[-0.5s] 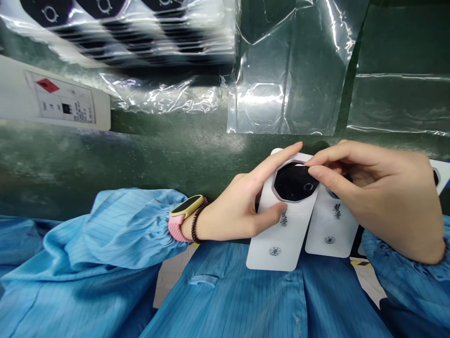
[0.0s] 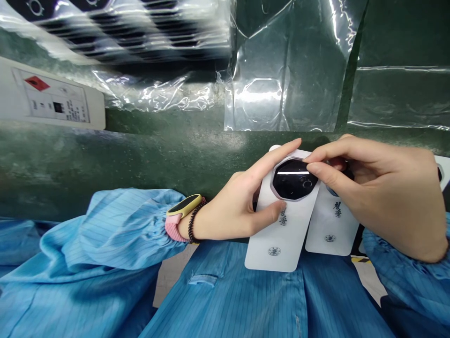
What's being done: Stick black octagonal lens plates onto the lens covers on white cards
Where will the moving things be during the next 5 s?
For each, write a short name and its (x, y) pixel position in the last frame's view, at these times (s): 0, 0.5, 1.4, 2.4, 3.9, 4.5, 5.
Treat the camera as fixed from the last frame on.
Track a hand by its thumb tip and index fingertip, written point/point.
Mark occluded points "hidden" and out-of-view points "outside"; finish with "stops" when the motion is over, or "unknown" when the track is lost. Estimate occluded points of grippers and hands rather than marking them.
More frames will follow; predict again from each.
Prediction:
black octagonal lens plate: (295, 179) (296, 179) (294, 179) (291, 179) (301, 185) (346, 202) hidden
white phone back card: (283, 212) (284, 213) (283, 212) (282, 210) (293, 220) (337, 254) hidden
left hand: (288, 209)/(313, 141) (287, 205)/(313, 138) (284, 207)/(311, 139) (287, 203)/(310, 141) (304, 204)/(284, 119) (365, 234)/(336, 156) unknown
right hand: (311, 157)/(302, 167) (313, 158)/(306, 169) (308, 158)/(300, 166) (303, 155)/(299, 166) (334, 166)/(317, 160) (377, 187)/(380, 195) unknown

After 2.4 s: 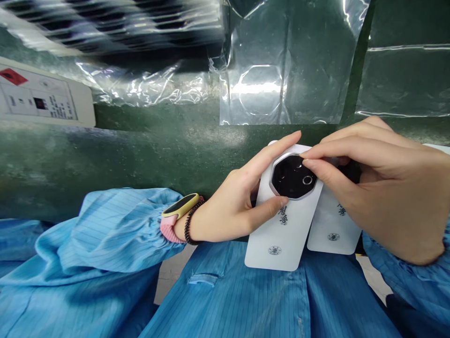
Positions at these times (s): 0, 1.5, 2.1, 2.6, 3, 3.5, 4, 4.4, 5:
black octagonal lens plate: (293, 177) (304, 183) (357, 204) hidden hidden hidden outside hidden hidden
white phone back card: (283, 210) (295, 222) (345, 261) hidden hidden hidden outside hidden hidden
left hand: (288, 202)/(314, 134) (307, 205)/(285, 109) (380, 240)/(344, 150) unknown
right hand: (306, 150)/(301, 162) (342, 162)/(322, 155) (394, 186)/(398, 195) unknown

